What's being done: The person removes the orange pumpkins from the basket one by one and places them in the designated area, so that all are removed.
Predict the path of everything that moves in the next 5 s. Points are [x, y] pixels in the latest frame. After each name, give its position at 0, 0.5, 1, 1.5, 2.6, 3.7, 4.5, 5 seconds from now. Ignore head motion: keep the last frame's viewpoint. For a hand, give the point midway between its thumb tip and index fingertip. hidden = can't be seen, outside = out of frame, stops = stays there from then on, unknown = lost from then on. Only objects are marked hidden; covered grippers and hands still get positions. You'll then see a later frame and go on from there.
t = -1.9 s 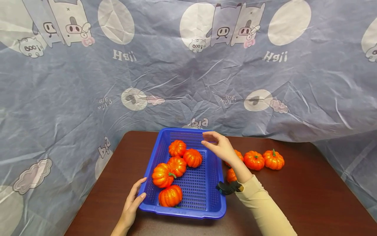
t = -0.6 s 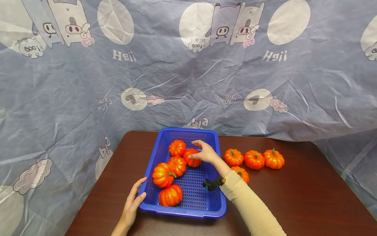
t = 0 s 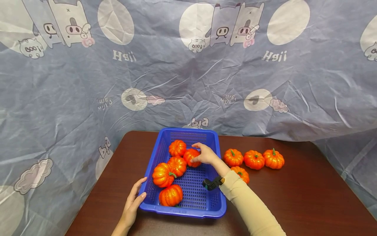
orange pumpkin: [192, 158] [191, 154] [192, 148] [199, 142] [236, 142] [263, 168] [262, 179] [261, 180]
right hand: [196, 154] [196, 149] [198, 144] [205, 137] [245, 139] [270, 168] [268, 181] [269, 174]

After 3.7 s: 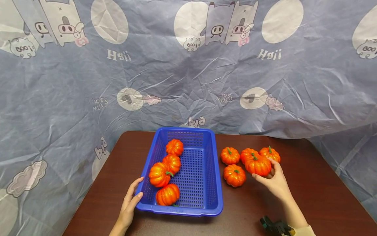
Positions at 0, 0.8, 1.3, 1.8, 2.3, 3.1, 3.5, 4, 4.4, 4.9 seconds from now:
orange pumpkin: [258, 166] [258, 177] stops
right hand: [266, 166] [264, 178] [265, 172] [252, 150] [231, 139] [187, 141] [171, 153] [163, 163] [162, 166] [162, 173]

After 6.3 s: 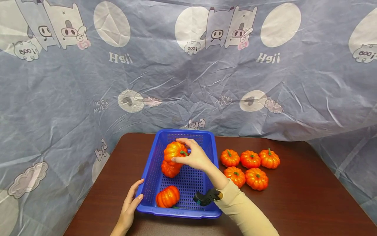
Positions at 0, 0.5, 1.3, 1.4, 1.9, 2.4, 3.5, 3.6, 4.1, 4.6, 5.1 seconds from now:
orange pumpkin: [176, 154] [194, 146] [236, 145] [243, 146] [269, 157] [277, 167] [278, 178] stops
right hand: [178, 150] [198, 141] [241, 139] [248, 140] [275, 150] [284, 160] [286, 172] [287, 171] [288, 157] [266, 137] [232, 131]

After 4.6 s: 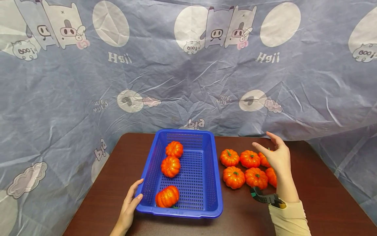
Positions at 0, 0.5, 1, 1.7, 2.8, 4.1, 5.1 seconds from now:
orange pumpkin: [167, 197] [167, 197] [167, 197] [167, 197] [167, 197] [169, 190] [190, 162]
right hand: [266, 137] [232, 131] [203, 137] [177, 157] [171, 183] [175, 185] [200, 160]

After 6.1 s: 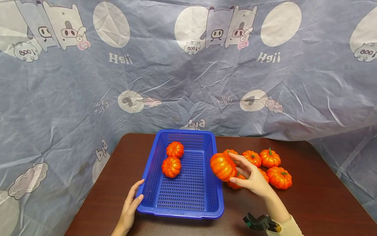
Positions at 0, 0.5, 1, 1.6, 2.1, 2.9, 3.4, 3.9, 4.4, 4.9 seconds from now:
orange pumpkin: [224, 167] [232, 177] [240, 183] [242, 193] [239, 199] stops
right hand: [235, 167] [243, 175] [248, 182] [249, 190] [248, 198] [247, 201] [247, 194] [231, 166] [206, 150] [182, 146]

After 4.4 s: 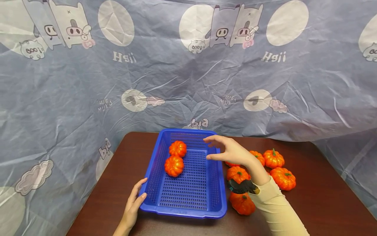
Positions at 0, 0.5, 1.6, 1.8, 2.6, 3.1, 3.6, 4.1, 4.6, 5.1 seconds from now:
orange pumpkin: [174, 166] [174, 166] [174, 166] [174, 166] [175, 167] [174, 165] [180, 161] [191, 156] [208, 153] [228, 158]
right hand: [209, 150] [185, 146] [173, 162] [174, 163] [178, 168] [177, 163] [182, 159] [193, 153] [210, 151] [234, 155]

